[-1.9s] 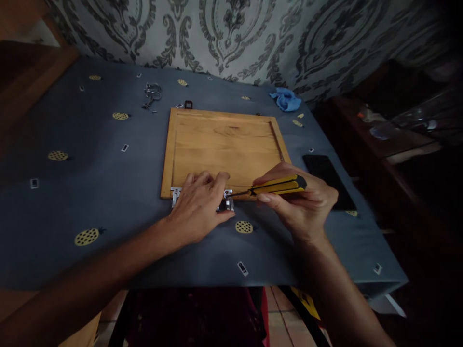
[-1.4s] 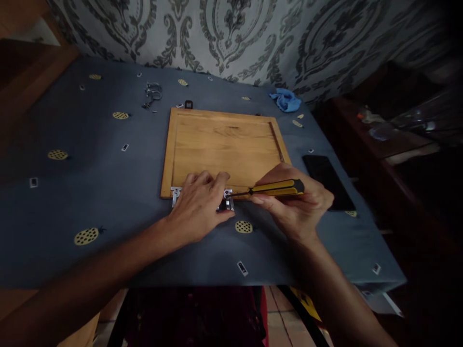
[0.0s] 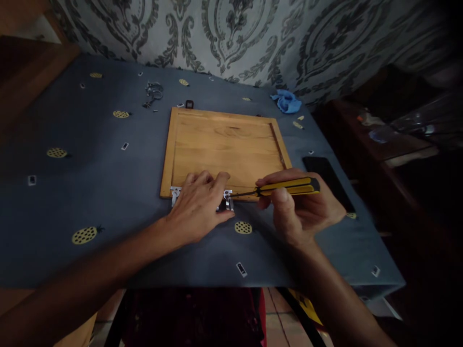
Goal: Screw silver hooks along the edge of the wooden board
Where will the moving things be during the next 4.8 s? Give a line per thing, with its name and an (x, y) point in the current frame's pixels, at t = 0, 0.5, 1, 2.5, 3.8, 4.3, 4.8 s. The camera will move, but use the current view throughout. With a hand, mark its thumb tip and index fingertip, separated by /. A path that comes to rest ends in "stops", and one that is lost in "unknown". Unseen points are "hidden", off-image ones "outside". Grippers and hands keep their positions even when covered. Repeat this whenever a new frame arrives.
yellow and black screwdriver: (277, 188) (272, 188) (270, 186) (311, 186) (270, 185) stops
right hand: (274, 189)/(270, 183) (261, 187)/(259, 184) (261, 189)/(258, 192) (305, 183)/(294, 179) (264, 190)/(258, 186) (254, 194)/(260, 188) (251, 191)/(260, 188)

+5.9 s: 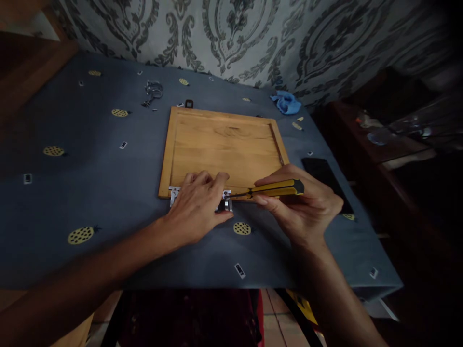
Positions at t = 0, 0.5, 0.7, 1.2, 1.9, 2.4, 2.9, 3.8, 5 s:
yellow and black screwdriver: (266, 189) (266, 190) (266, 191) (279, 186) (269, 186) (268, 187) (302, 181) (268, 186) (313, 180)
right hand: (246, 193)/(254, 191) (243, 195)/(253, 193) (245, 195)/(255, 195) (261, 187)/(263, 186) (255, 189)/(256, 187) (254, 192)/(253, 190) (289, 181)/(283, 180) (253, 190)/(255, 189) (303, 180)/(292, 174)

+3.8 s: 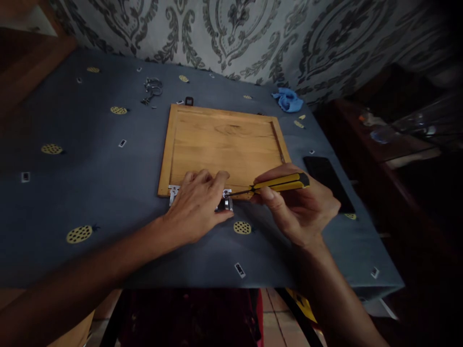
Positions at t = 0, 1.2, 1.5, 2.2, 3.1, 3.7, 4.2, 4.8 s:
yellow and black screwdriver: (270, 185) (317, 179) (292, 182) (280, 183) (271, 166) (240, 151) stops
left hand: (230, 210)/(228, 182) (229, 209)/(229, 181) (229, 209)/(228, 182) (229, 212)/(227, 184) (228, 210)/(234, 177) (216, 208)/(226, 175) stops
right hand: (254, 189)/(256, 188) (306, 178)/(294, 173) (284, 181)/(275, 177) (269, 183)/(266, 185) (278, 157)/(273, 163) (265, 150)/(259, 163) (225, 212)/(223, 192) (223, 211)/(220, 193)

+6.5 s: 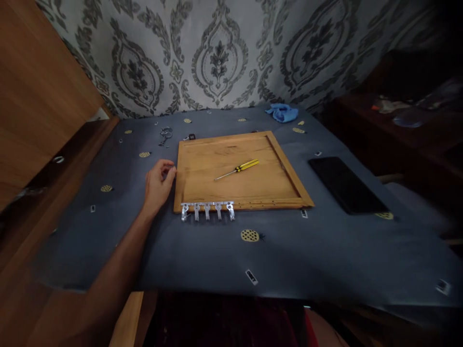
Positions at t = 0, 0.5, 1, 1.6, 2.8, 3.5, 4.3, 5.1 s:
left hand: (176, 168)/(176, 165) (167, 163)/(163, 159) (167, 149)/(162, 144) (163, 146)/(158, 142) (163, 146)/(159, 142) (167, 146)/(164, 141) (169, 148)/(165, 142) (179, 153)/(177, 147)

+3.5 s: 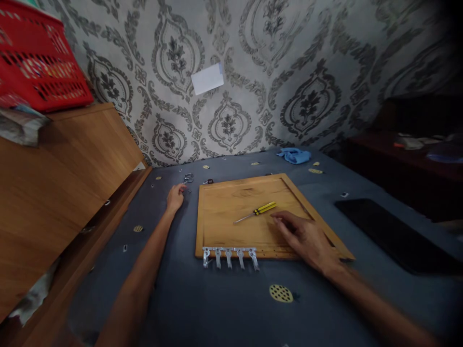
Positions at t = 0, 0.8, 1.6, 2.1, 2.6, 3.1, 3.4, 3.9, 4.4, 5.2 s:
small screw: hidden hidden hidden hidden hidden (260, 232) (263, 234) (279, 216) hidden hidden
left hand: (188, 189)/(186, 185) (190, 191)/(187, 187) (198, 196)/(196, 190) (197, 201)/(194, 196) (196, 205)/(196, 204) (258, 234)/(259, 225) (261, 234)/(262, 232) (233, 213)/(233, 215) (221, 200)/(218, 195) (185, 187)/(182, 183)
right hand: (276, 219)/(269, 218) (277, 220)/(270, 219) (277, 219)/(269, 219) (277, 219)/(268, 219) (274, 222)/(266, 222) (263, 238)/(253, 233) (266, 236)/(261, 240) (278, 217)/(277, 225) stops

